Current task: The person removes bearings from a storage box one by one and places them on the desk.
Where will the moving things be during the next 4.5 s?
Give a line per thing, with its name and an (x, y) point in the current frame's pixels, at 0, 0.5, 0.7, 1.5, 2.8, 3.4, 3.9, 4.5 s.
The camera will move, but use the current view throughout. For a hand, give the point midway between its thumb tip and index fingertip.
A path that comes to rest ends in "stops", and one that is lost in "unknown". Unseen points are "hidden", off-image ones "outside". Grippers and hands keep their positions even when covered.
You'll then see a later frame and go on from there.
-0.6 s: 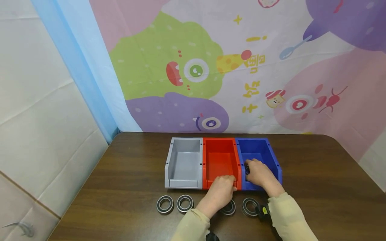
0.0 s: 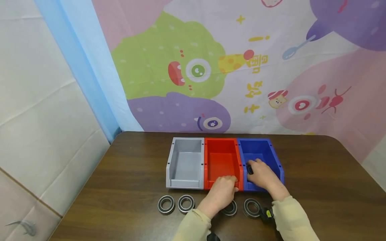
black and silver ball bearing: (250, 169) (252, 170) (253, 170) (256, 174) (262, 187) (264, 194) (268, 200) (269, 206)
right hand: (242, 167) (243, 167) (243, 167) (245, 171) (252, 186) (254, 193) (257, 198) (257, 205)

